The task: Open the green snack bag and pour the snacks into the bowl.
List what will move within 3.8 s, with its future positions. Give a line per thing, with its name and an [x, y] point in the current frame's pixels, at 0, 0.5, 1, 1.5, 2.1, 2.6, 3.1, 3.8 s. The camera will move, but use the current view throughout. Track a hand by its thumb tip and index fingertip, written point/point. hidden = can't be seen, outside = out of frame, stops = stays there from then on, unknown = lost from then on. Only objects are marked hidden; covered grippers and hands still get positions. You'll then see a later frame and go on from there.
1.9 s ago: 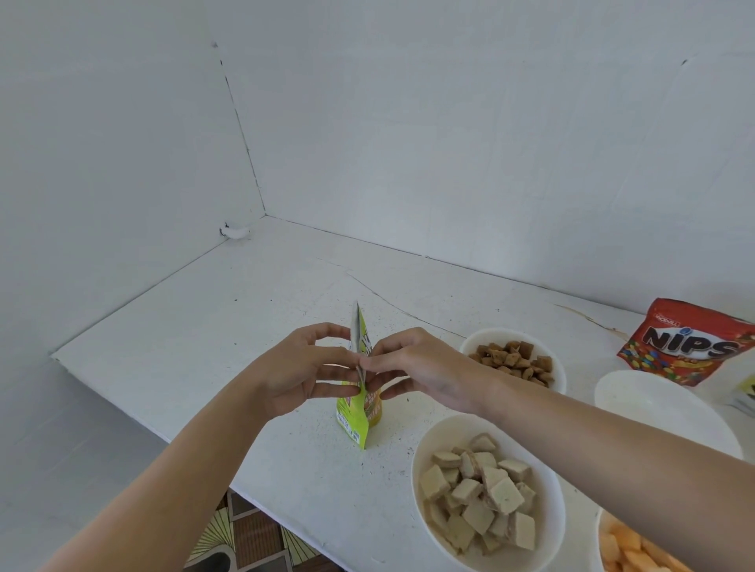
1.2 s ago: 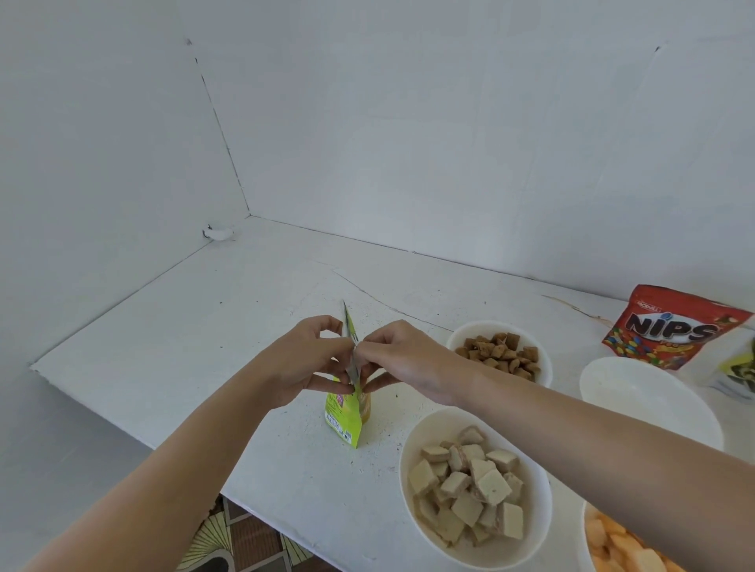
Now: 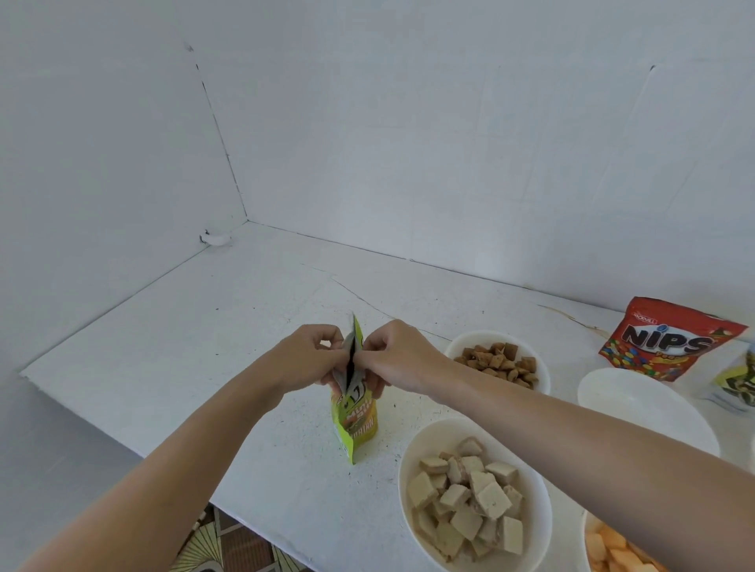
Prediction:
green Deka snack bag: [354, 403] [350, 369] [340, 384] [355, 371] [359, 361] [367, 365] [375, 302] [450, 263]
left hand: [342, 355]/[334, 361] [323, 336]/[310, 332] [311, 340]/[325, 337] [329, 337]/[348, 325] [324, 327]/[342, 331] [333, 316]/[339, 329] [364, 334]/[367, 298] [396, 291]/[400, 271]
right hand: [361, 359]/[369, 376] [384, 335]/[380, 323] [367, 381]/[364, 377] [386, 347]/[370, 358] [385, 352]/[394, 358] [376, 333]/[384, 344] [384, 233]/[378, 240] [484, 204]/[485, 182]

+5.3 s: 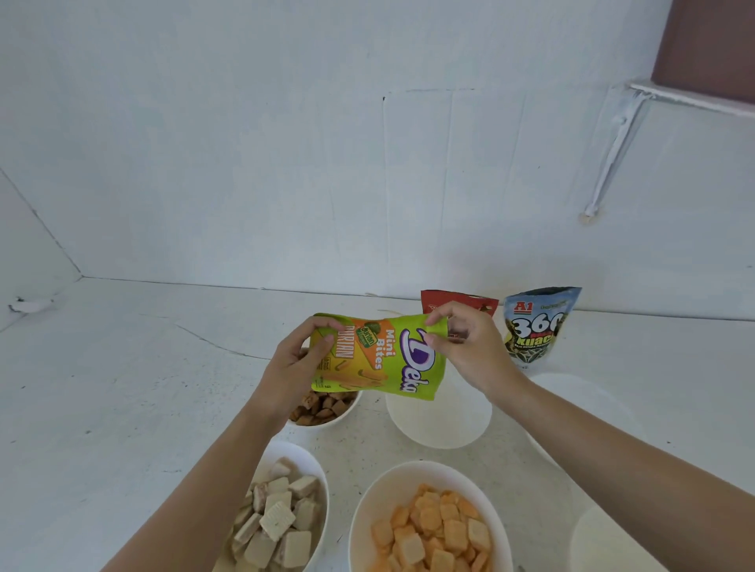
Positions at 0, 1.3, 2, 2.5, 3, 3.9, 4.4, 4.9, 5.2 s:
green Deka snack bag: [377, 355] [381, 352] [385, 333] [389, 342] [401, 355] [404, 349] [408, 316] [423, 308] [434, 346]
left hand: [329, 335]/[344, 335] [344, 314]/[357, 313] [350, 299]/[361, 285] [350, 305]/[360, 291] [387, 342]/[397, 291] [385, 336]/[391, 292] [396, 295]/[399, 270] [403, 288]/[428, 255] [414, 324]/[439, 297]
right hand: [423, 337]/[429, 329] [431, 347]/[434, 348] [443, 326]/[443, 326] [444, 334]/[442, 334] [448, 369]/[442, 359] [455, 364]/[446, 358] [456, 349]/[451, 342] [432, 335]/[469, 308] [430, 353]/[446, 326]

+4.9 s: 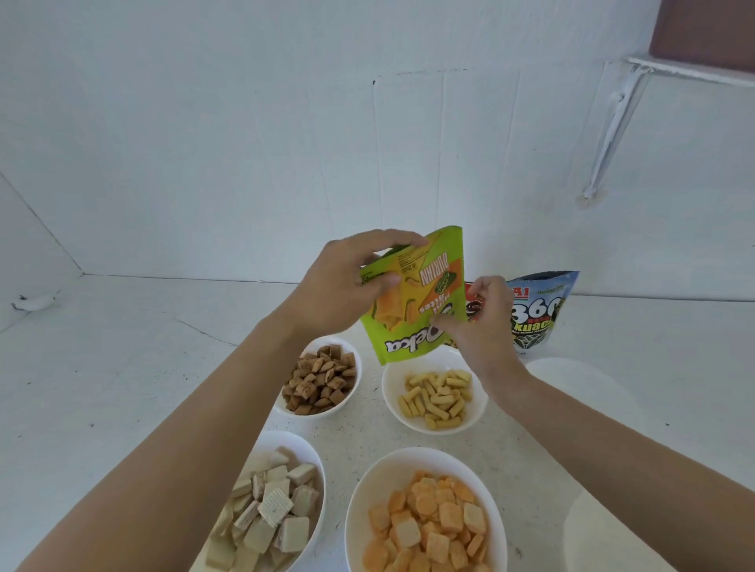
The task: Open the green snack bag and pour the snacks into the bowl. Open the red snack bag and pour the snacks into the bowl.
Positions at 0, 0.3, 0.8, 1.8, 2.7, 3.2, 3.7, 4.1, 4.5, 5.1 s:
green Deka snack bag: [415, 295] [428, 334] [424, 289] [308, 328] outside hidden outside outside outside outside
left hand: [394, 275]/[418, 241] [407, 311]/[431, 284] [402, 299]/[401, 287] [296, 348]/[268, 324] outside outside outside outside outside outside
right hand: [426, 322]/[463, 295] [424, 340]/[440, 313] [431, 294]/[444, 271] [336, 351]/[338, 321] outside/[13, 442] outside outside outside outside outside

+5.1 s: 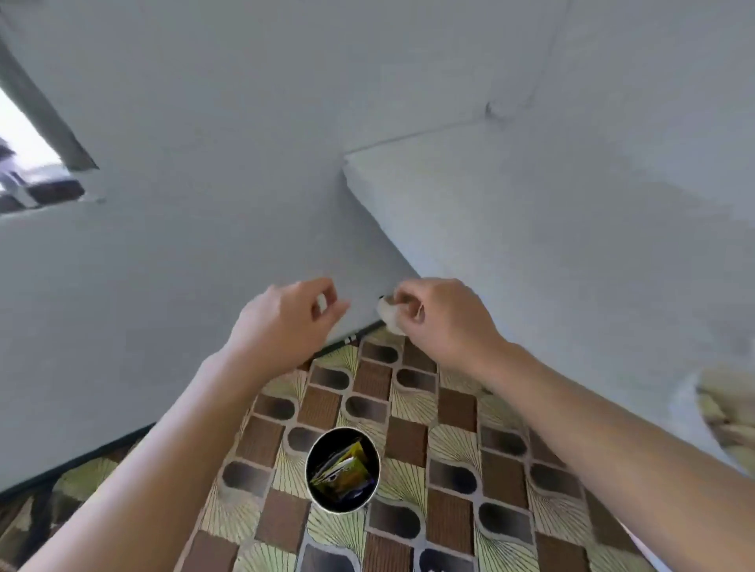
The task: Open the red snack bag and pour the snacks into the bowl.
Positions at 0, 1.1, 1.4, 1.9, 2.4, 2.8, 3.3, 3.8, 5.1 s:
red Nips candy bag: outside outside outside outside outside outside [613, 239] [599, 263] [577, 272]
left hand: [351, 298]/[337, 308] outside outside outside outside outside [638, 163]/[643, 172] [647, 199]/[635, 208] [635, 224]/[633, 232]
right hand: [397, 305]/[404, 312] outside outside outside outside outside [720, 201]/[694, 198] [681, 232]/[670, 226] [658, 221]/[651, 229]

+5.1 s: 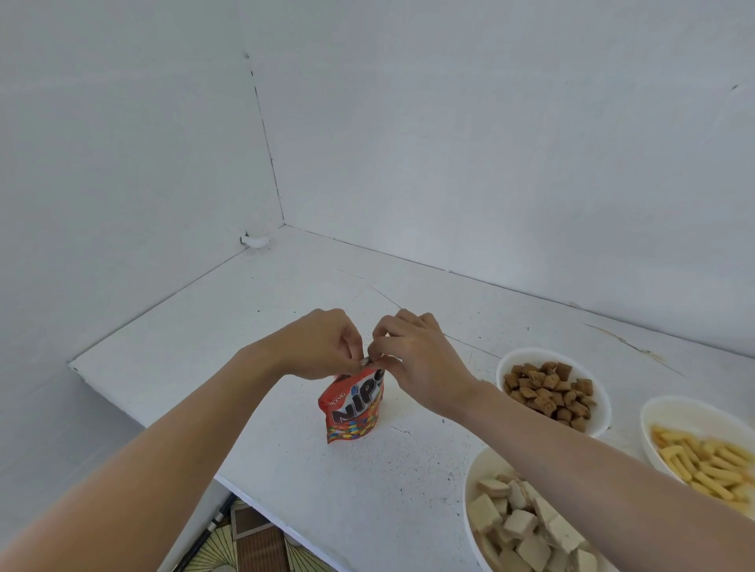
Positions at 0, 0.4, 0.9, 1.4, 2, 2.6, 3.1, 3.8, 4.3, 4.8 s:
red Nips candy bag: [353, 405] [360, 407] [360, 404] [356, 396] [381, 387] [378, 388] [380, 402] [414, 350] [598, 298] outside
left hand: [360, 364]/[362, 372] [364, 364]/[357, 373] [360, 353]/[351, 358] [328, 341]/[340, 339] [359, 333]/[368, 335] [351, 333]/[351, 348] [355, 400]/[368, 381] [391, 358]/[396, 327] [547, 314]/[542, 285] outside
right hand: [376, 354]/[375, 362] [383, 353]/[379, 366] [383, 360]/[374, 360] [388, 377]/[378, 384] [397, 367]/[391, 369] [391, 365]/[380, 362] [363, 374]/[339, 366] [417, 314]/[394, 310] [635, 260]/[630, 239] outside

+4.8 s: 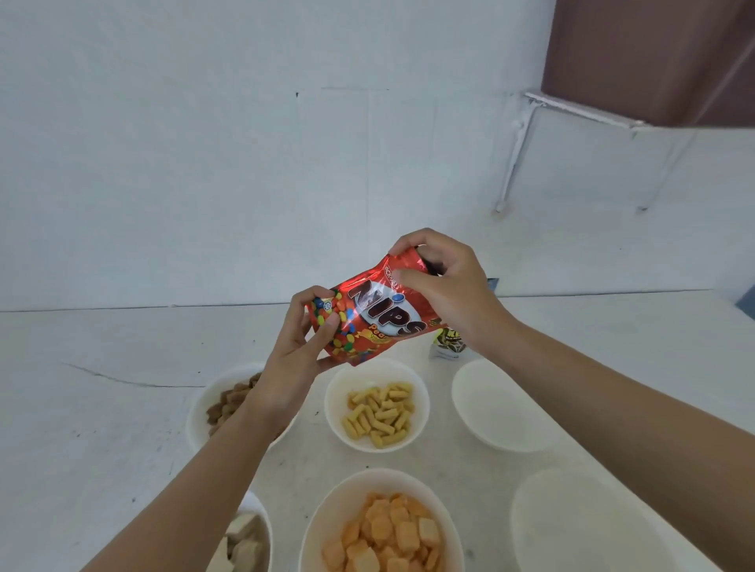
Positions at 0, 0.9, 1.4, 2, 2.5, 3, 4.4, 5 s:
red Nips candy bag: [375, 309] [458, 341] [462, 361] [472, 342] [473, 364] [479, 352] [497, 348] [501, 344]
left hand: [337, 314]/[335, 295] [425, 327]/[430, 315] [441, 336]/[450, 322] [448, 319]/[458, 305] [467, 333]/[470, 319] [469, 320]/[470, 306] [474, 343]/[494, 314] [480, 342]/[505, 319]
right hand: [398, 271]/[393, 254] [490, 316]/[500, 310] [493, 345]/[505, 342] [507, 325]/[516, 321] [503, 356]/[515, 353] [512, 343]/[526, 338] [520, 354]/[538, 346] [497, 368]/[528, 354]

